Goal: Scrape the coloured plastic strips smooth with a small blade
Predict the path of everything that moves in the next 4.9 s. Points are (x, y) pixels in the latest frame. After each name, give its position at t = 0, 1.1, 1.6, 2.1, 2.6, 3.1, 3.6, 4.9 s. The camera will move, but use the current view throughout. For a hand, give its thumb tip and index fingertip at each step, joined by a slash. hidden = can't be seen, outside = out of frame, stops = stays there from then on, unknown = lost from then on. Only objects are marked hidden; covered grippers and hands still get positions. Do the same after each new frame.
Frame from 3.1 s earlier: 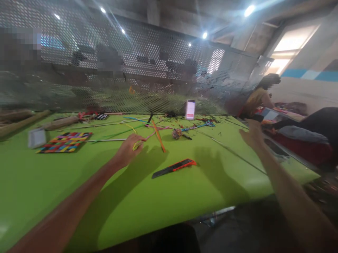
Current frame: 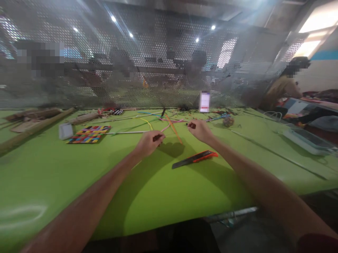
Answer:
orange plastic strip: (174, 129) (174, 129) (174, 129) (174, 129) (162, 120) (155, 120) (152, 124) (165, 135)
orange and black utility knife: (196, 158) (196, 158) (196, 158) (196, 158) (196, 158) (196, 158) (196, 158) (180, 143)
left hand: (165, 137)/(164, 139) (166, 139)/(166, 140) (161, 140)/(163, 139) (162, 140)/(165, 141) (172, 145)/(171, 144) (169, 142)/(165, 142) (165, 136)/(163, 137) (175, 144)/(172, 146)

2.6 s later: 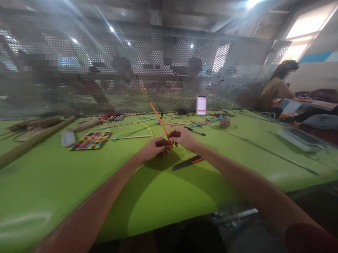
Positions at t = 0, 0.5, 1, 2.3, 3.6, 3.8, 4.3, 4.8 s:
orange plastic strip: (161, 124) (155, 124) (152, 128) (165, 138) (157, 130) (156, 127) (157, 129) (155, 126)
orange and black utility knife: (191, 162) (191, 162) (191, 162) (180, 145) (178, 148) stops
left hand: (171, 147)/(170, 147) (169, 144)/(165, 145) (165, 139)/(162, 140) (174, 146)/(172, 149) (174, 148)/(175, 148) (174, 148)/(175, 148) (175, 149)/(175, 148) (178, 149)/(176, 148)
right hand: (169, 140)/(169, 138) (180, 136)/(172, 131) (189, 156)/(179, 149) (174, 143)/(177, 147) (172, 149)/(172, 153) (171, 149)/(172, 154) (171, 148)/(170, 156) (170, 147)/(172, 153)

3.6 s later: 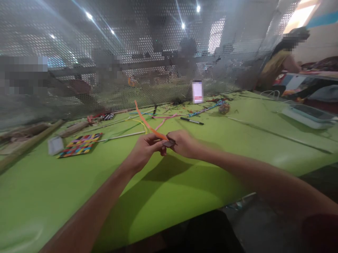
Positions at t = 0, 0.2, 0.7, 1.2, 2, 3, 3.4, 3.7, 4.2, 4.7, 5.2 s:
orange plastic strip: (146, 125) (144, 122) (146, 124) (141, 121) (137, 121) (139, 124) (137, 123) (137, 125) (139, 127) stops
right hand: (168, 143)/(169, 148) (167, 143)/(168, 149) (166, 143)/(167, 151) (165, 142)/(168, 149) (166, 144)/(164, 152) stops

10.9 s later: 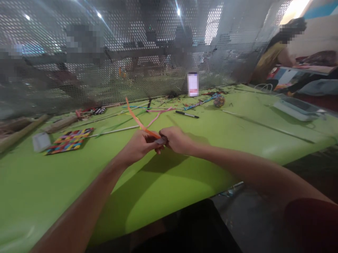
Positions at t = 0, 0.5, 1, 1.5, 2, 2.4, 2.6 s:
orange plastic strip: (138, 122) (133, 120) (136, 121) (139, 123) (139, 121) (159, 136) (166, 138)
orange and black utility knife: (164, 141) (164, 140) (164, 140) (167, 137) (168, 134) (169, 131) (172, 123)
left hand: (168, 145)/(163, 148) (169, 145)/(163, 149) (169, 145)/(163, 148) (161, 139)/(159, 142) (161, 141)/(158, 143) (162, 153)/(162, 153) (168, 157)/(164, 159)
right hand: (166, 142)/(164, 145) (167, 142)/(165, 145) (166, 142)/(164, 146) (170, 136)/(170, 139) (165, 135)/(163, 137) (167, 132)/(166, 132) (170, 123)/(173, 123)

